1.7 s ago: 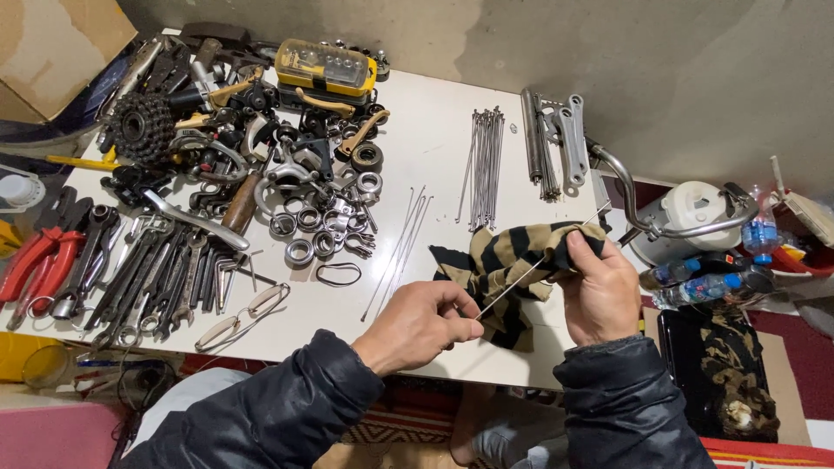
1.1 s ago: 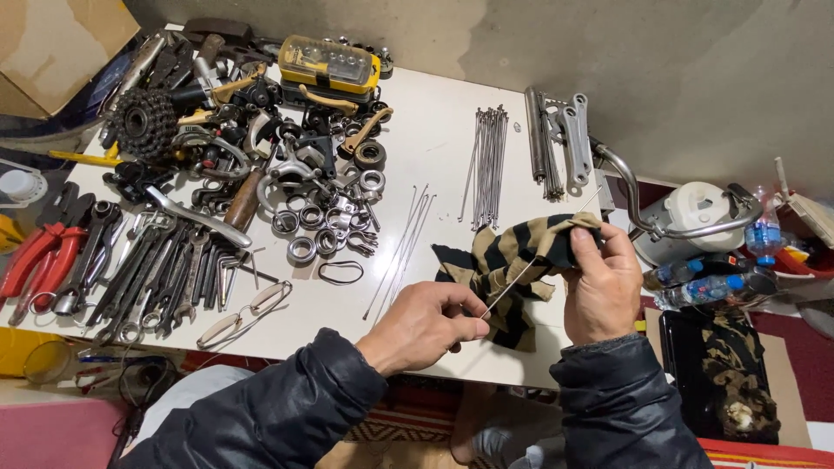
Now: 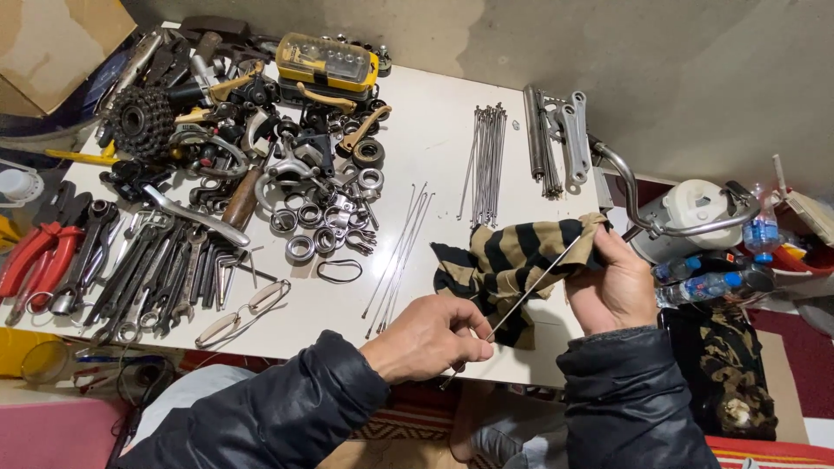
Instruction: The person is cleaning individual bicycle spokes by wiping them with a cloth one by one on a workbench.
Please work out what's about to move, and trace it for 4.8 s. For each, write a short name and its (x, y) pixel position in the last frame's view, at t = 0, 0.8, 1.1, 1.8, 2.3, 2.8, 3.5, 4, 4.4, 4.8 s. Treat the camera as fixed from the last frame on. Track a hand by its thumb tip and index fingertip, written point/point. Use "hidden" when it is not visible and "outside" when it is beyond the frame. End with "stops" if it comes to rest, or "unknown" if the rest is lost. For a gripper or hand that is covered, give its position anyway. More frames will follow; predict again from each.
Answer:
black and tan striped cloth: (519, 266) (521, 266) (519, 266) (521, 268) (521, 269) (521, 270) (511, 269) (505, 269) (506, 269) (484, 279)
thin metal bicycle spoke: (525, 296) (527, 299) (526, 303) (528, 305) (527, 308) (526, 309) (532, 259) (546, 232) (559, 222) (533, 193)
left hand: (485, 350)/(485, 338) (484, 346)/(484, 343) (495, 351)/(491, 362) (497, 359)/(484, 360) (499, 358)/(493, 365) (498, 361)/(485, 363) (494, 311)/(485, 314) (485, 325)/(488, 320) (479, 301)/(488, 297) (475, 290)/(473, 280)
right hand: (591, 217)/(587, 218) (603, 215)/(597, 221) (606, 230)/(597, 213) (606, 234)/(589, 213) (604, 236)/(592, 219) (600, 238)/(585, 216) (553, 236)/(552, 236) (547, 233)/(543, 232) (551, 232)/(544, 230) (491, 263)/(483, 252)

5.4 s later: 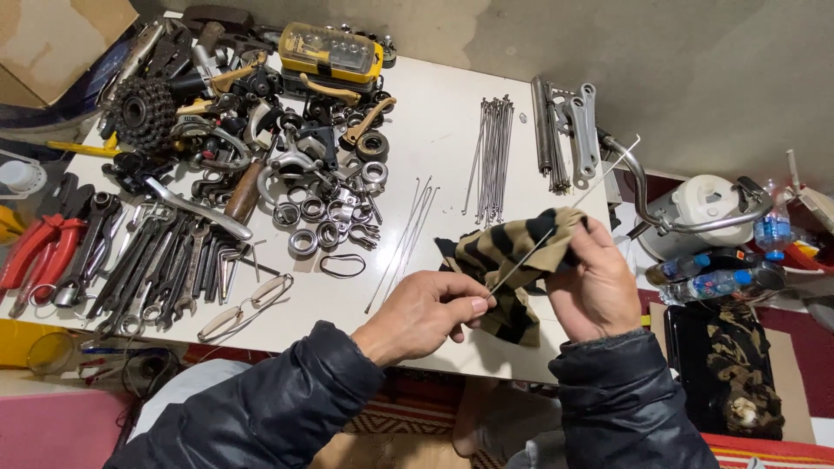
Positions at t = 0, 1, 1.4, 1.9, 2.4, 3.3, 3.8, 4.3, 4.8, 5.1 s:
black and tan striped cloth: (516, 261) (532, 261) (524, 268) (526, 267) (535, 271) (546, 266) (516, 274) (518, 275) (542, 266) (531, 272)
thin metal bicycle spoke: (560, 221) (571, 260) (568, 242) (568, 241) (574, 247) (577, 271) (558, 244) (551, 257) (568, 286) (569, 264)
left hand: (486, 305)/(495, 303) (489, 328)/(495, 330) (482, 301)/(485, 305) (482, 307)/(485, 313) (485, 311)/(480, 305) (489, 329)/(488, 327) (484, 315)/(488, 319) (500, 328)/(491, 331) (489, 361)/(491, 373) (494, 340)/(496, 339)
right hand: (570, 219)/(565, 212) (619, 212)/(611, 206) (580, 230)/(568, 230) (582, 221)/(574, 221) (597, 222)/(588, 223) (643, 214)/(625, 221) (555, 234)/(547, 241) (553, 242)/(545, 271) (638, 218)/(633, 226) (592, 230)/(577, 250)

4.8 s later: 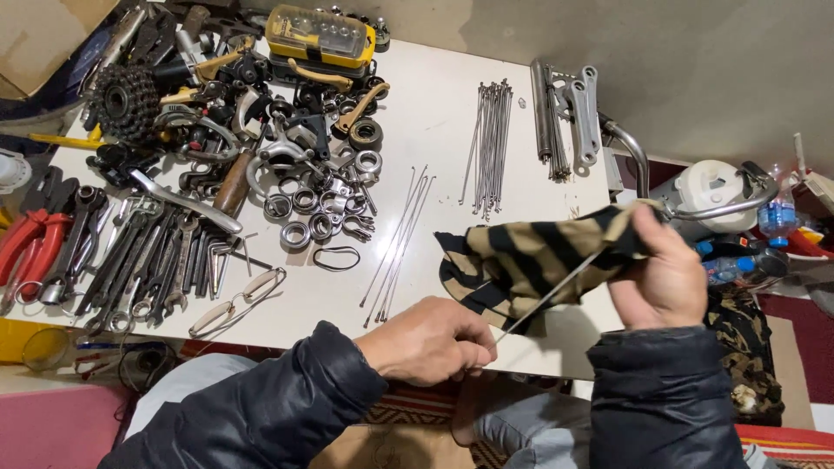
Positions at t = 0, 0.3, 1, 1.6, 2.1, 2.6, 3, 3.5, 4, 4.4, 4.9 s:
black and tan striped cloth: (541, 258) (529, 264) (549, 255) (500, 266) (485, 297) (500, 268) (505, 263) (516, 257) (512, 255) stops
thin metal bicycle spoke: (567, 279) (568, 256) (572, 281) (519, 234) (501, 332) (513, 233) (495, 269) (501, 295) (501, 302) stops
left hand: (485, 356)/(487, 368) (490, 335)/(492, 334) (488, 350)/(492, 351) (491, 289)/(489, 296) (465, 265)/(467, 256) (462, 258)/(471, 253) (480, 287)/(489, 281) (490, 309)/(496, 310) (496, 328)/(492, 326) (494, 329)/(494, 328) (492, 329)/(501, 334)
right hand: (641, 208)/(635, 216) (592, 220)/(577, 241) (656, 202)/(646, 204) (500, 262)/(499, 274) (482, 310)/(488, 327) (565, 212)/(532, 211) (545, 211)/(519, 214) (592, 202)/(569, 203) (574, 202)/(555, 207) (577, 206)/(549, 207) (559, 215)/(544, 205)

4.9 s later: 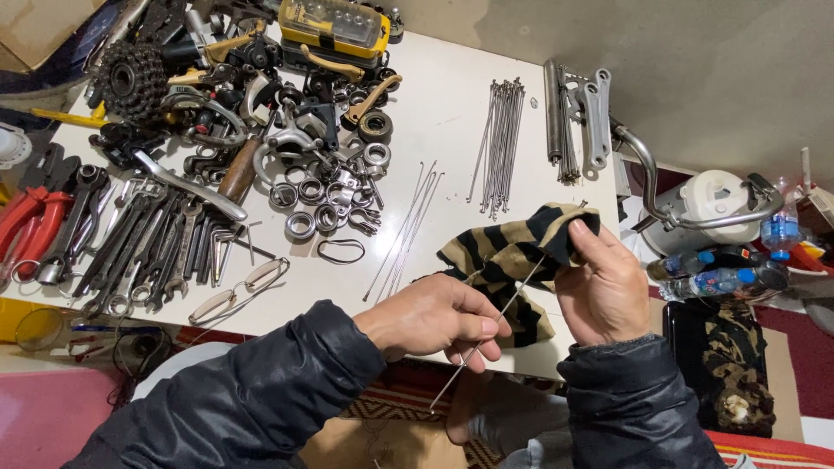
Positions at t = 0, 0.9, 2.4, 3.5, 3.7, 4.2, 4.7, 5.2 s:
thin metal bicycle spoke: (508, 306) (508, 310) (506, 311) (509, 316) (507, 319) stops
left hand: (497, 330)/(505, 335) (499, 336)/(505, 337) (492, 336)/(501, 339) (499, 345)/(500, 343) (498, 343)/(493, 334) (507, 360)/(498, 354) (508, 355)/(510, 357) (507, 348)/(498, 342)
right hand: (572, 218)/(556, 208) (574, 224)/(565, 213) (568, 235)/(567, 217) (578, 225)/(588, 213) (579, 225)/(590, 211) (582, 229)/(596, 216) (584, 229)/(593, 214) (584, 227)/(593, 210)

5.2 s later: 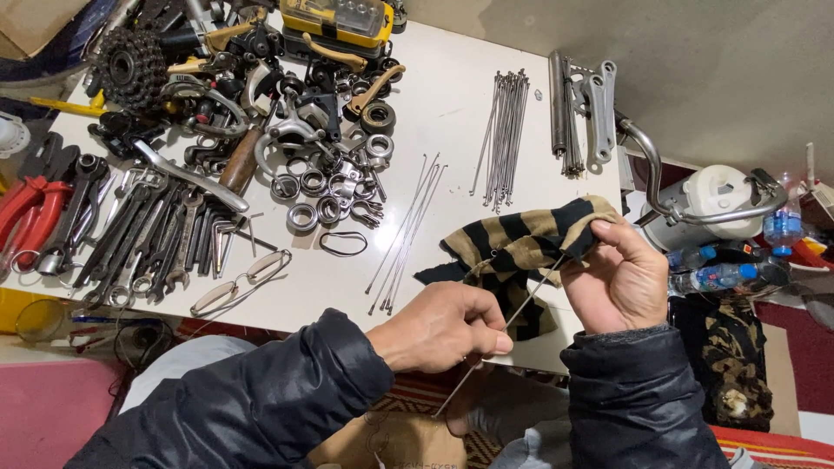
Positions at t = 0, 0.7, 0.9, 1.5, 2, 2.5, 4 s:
black and tan striped cloth: (520, 249) (518, 249) (518, 248) (527, 248) (522, 250) (537, 250) (543, 250)
thin metal bicycle spoke: (513, 318) (510, 318) (512, 323) (520, 295) (535, 265) (560, 280) (565, 275)
left hand: (510, 342)/(500, 337) (507, 343)/(498, 342) (509, 343)/(514, 350) (499, 327)/(503, 330) (496, 330)/(469, 319) (493, 341)/(490, 345) (491, 330)/(490, 325)
right hand: (589, 221)/(598, 204) (587, 225)/(596, 212) (589, 224)/(597, 213) (603, 220)/(616, 210) (582, 231)/(586, 201) (637, 228)/(640, 217) (644, 218)/(662, 211)

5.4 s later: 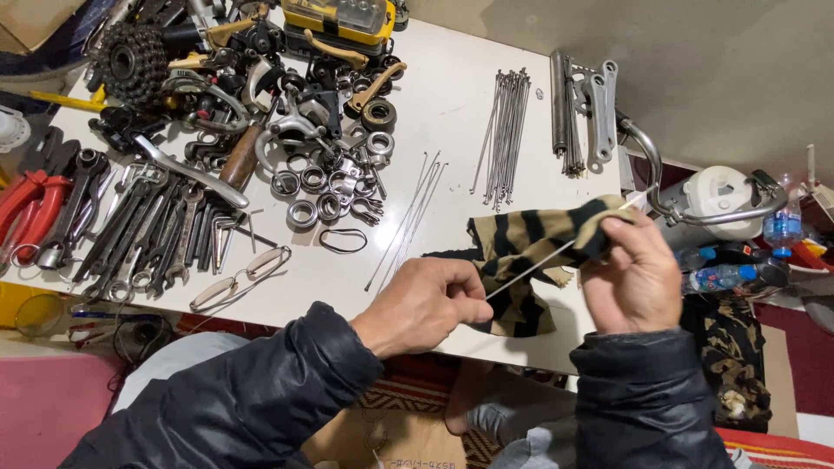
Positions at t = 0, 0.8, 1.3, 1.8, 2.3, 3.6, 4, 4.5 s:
thin metal bicycle spoke: (563, 249) (557, 275) (558, 266) (572, 247) (572, 241) stops
left hand: (493, 313)/(479, 315) (487, 328)/(490, 344) (501, 324)/(494, 324) (503, 291)/(509, 309) (500, 286)/(502, 293) (504, 287)/(501, 288) stops
right hand: (603, 225)/(611, 205) (638, 219)/(649, 201) (637, 216)/(648, 203) (633, 211)/(642, 195) stops

